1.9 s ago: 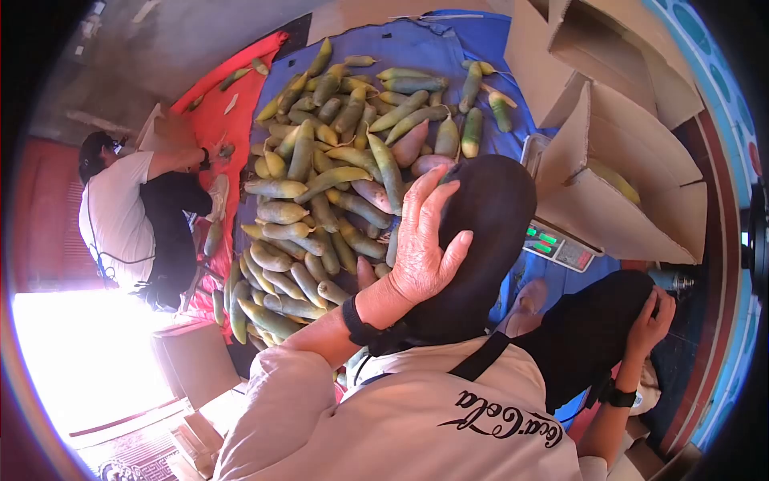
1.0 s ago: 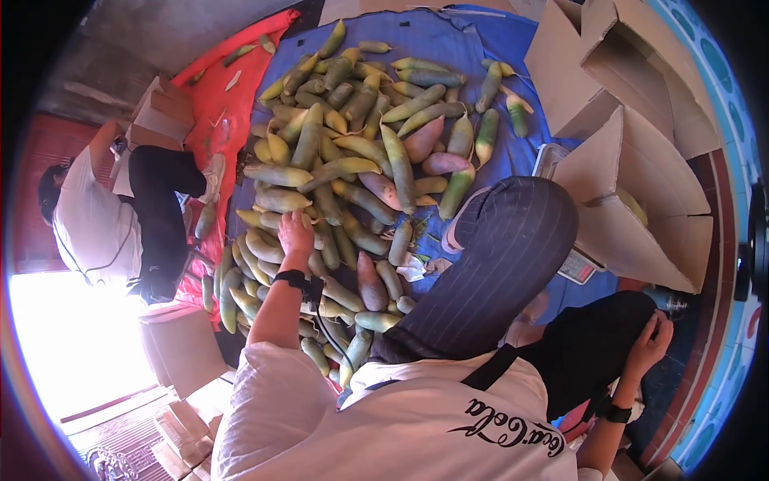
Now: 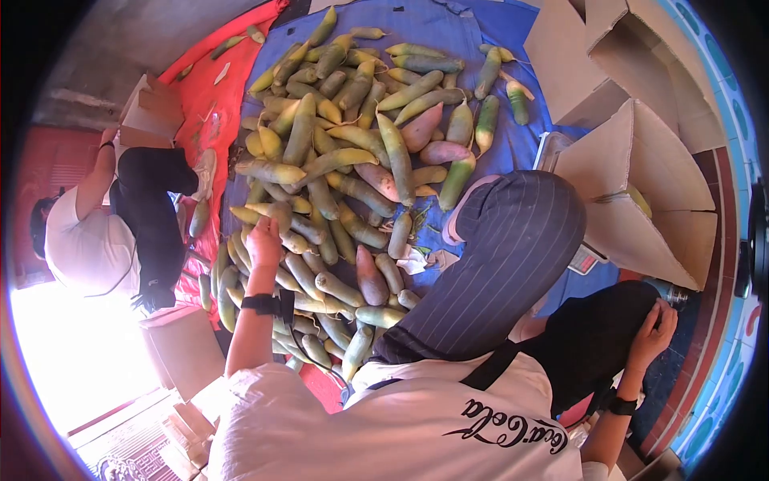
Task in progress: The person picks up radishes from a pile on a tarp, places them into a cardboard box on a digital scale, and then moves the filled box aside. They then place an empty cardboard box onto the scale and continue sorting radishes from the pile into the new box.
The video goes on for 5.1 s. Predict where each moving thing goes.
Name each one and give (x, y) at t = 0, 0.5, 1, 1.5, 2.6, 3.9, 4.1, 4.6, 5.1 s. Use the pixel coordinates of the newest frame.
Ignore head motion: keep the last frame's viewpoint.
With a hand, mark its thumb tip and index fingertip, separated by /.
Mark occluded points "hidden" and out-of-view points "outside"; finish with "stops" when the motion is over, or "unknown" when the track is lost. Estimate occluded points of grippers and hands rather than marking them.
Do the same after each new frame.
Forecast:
short thick green radish: (276, 216) (363, 252) (366, 251) (366, 244) (386, 245) (661, 313) (687, 310) (690, 222) hidden
left hand: (274, 219)/(269, 226) (338, 243)/(340, 251) (354, 267)/(343, 247) (357, 266)/(342, 242) (378, 262)/(374, 242) (617, 327)/(613, 282) (626, 350)/(631, 287) (600, 283)/(616, 254) (602, 287)/(615, 261)
right hand: (659, 306)/(661, 300) (659, 308)/(661, 302) (659, 306)/(660, 300) (651, 458)/(647, 429) unknown

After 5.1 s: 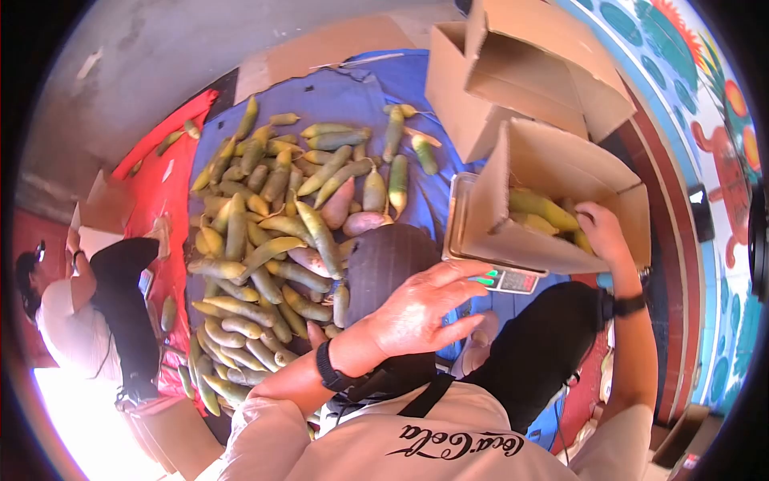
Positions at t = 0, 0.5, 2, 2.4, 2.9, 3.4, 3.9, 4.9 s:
left hand: (477, 320)/(484, 293) (487, 325)/(493, 300) (498, 336)/(489, 314) (497, 337)/(490, 316) (495, 338)/(488, 316) (494, 339)/(487, 317) (486, 321)/(486, 310) (490, 323)/(496, 294)
right hand: (581, 217)/(581, 209) (586, 301)/(588, 291) (587, 305)/(588, 297) (586, 304)/(587, 295) stops

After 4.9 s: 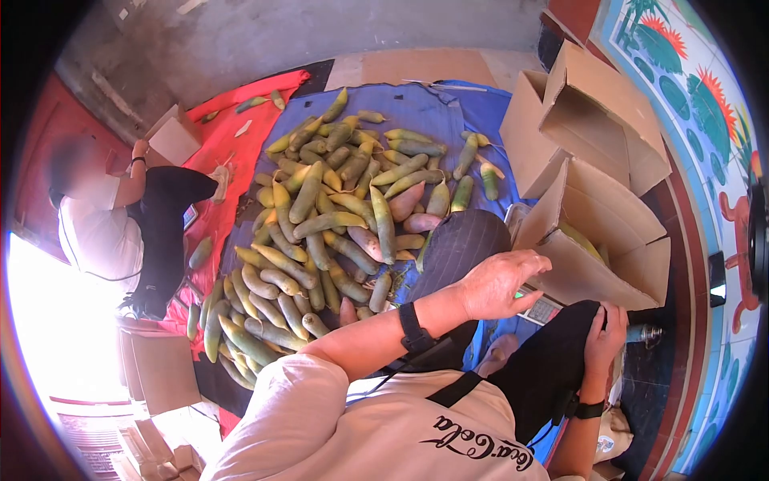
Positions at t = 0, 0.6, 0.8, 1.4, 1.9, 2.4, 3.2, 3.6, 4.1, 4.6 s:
right hand: (604, 310)/(606, 301) (605, 307)/(606, 300) (625, 300)/(625, 296) (621, 295)/(619, 295) (637, 303)/(633, 301) (631, 312)/(629, 308) (636, 318)/(634, 317) (636, 318)/(633, 316) (632, 313)/(631, 313) (631, 311)/(630, 310)

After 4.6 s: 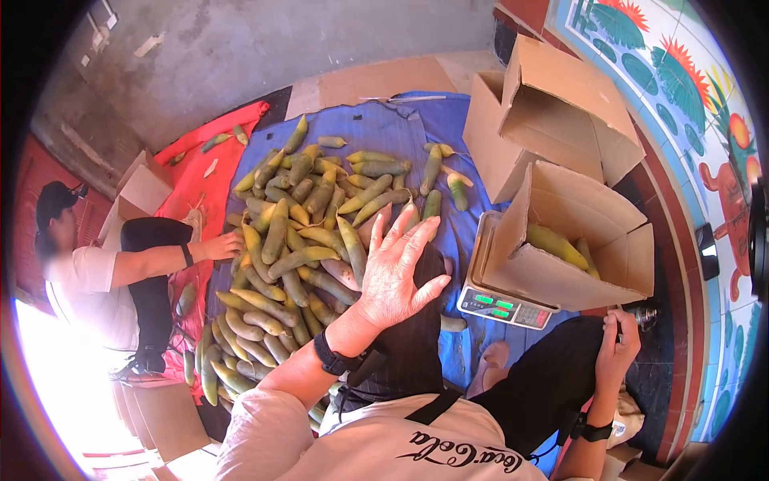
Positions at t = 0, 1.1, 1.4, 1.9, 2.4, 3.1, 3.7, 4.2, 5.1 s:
left hand: (450, 278)/(434, 216) (435, 266)/(449, 262) outside (460, 290)/(456, 255) (465, 279)/(457, 252) (467, 241)/(468, 229) (531, 215)/(509, 217) (537, 218)/(513, 215) (333, 260)/(334, 266)
right hand: (614, 317)/(613, 316) (617, 317)/(615, 316) (615, 320)/(613, 319) (618, 319)/(616, 318) (618, 319)/(615, 317) (633, 311)/(628, 310) (644, 270)/(648, 267) (643, 269)/(644, 267) (621, 308)/(621, 296)

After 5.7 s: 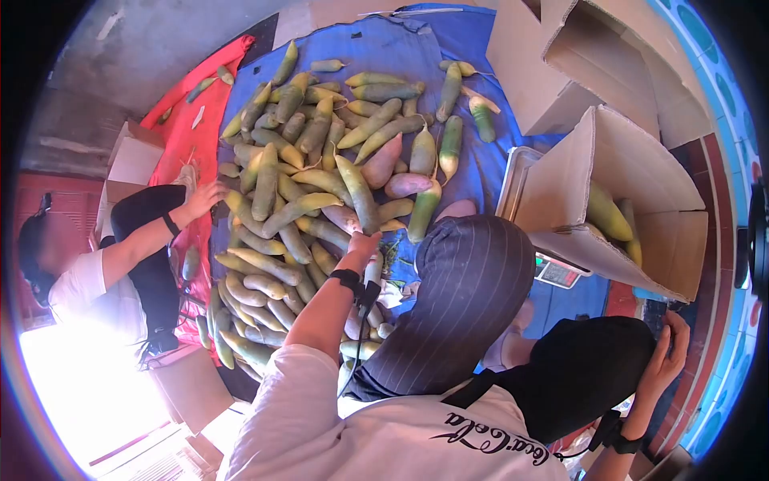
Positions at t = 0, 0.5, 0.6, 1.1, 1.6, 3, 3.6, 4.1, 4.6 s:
long pale green radish: (358, 194) (356, 193) (355, 199) (359, 240) (344, 253) (689, 268) (624, 210) stops
left hand: (381, 236)/(366, 238) (365, 219)/(365, 230) (355, 219)/(357, 232) (349, 254)/(354, 267) (329, 272)/(336, 283) (489, 363)/(504, 360) (457, 337)/(474, 339) (315, 278)/(311, 276) (292, 294)/(282, 285)
right hand: (669, 328)/(669, 316) (670, 329)/(669, 320) (670, 329)/(668, 320) (669, 333)/(669, 325) (668, 336)/(668, 329) (691, 322)/(719, 301) (681, 272)/(688, 252) (647, 338)/(649, 326) (649, 333)/(651, 325)

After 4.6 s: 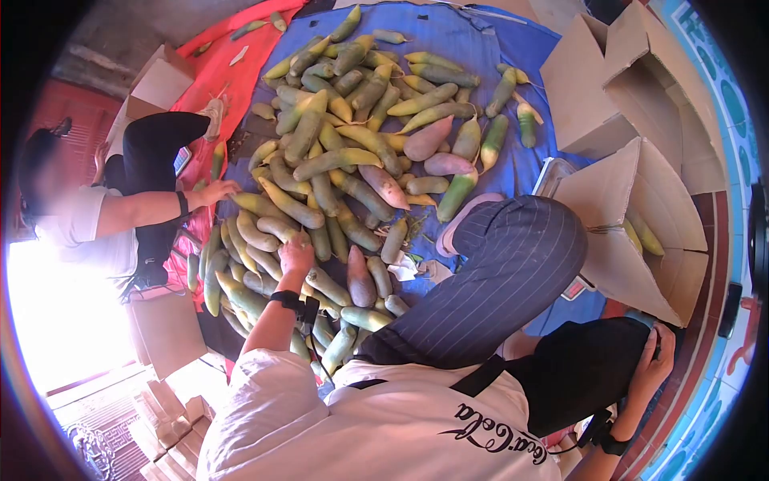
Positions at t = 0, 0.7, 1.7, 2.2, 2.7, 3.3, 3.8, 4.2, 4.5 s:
long curved green-yellow radish: (335, 160) (335, 160) (347, 172) (362, 202) (376, 239) (397, 200) (366, 194) (434, 175) (579, 307)
left hand: (308, 245)/(299, 235) (324, 257)/(317, 253) (327, 206)/(309, 191) (360, 236)/(348, 239) (359, 242)/(349, 255) (353, 209)/(356, 206) (313, 195)/(332, 191) (325, 175)/(363, 167) (573, 284)/(558, 257)
right hand: (656, 333)/(658, 327) (657, 335)/(658, 329) (659, 335)/(659, 329) (659, 333)/(659, 329) (658, 340)/(659, 335) (658, 341)/(659, 336) (658, 344)/(660, 339) (659, 345)/(667, 337) (629, 382)/(670, 340)

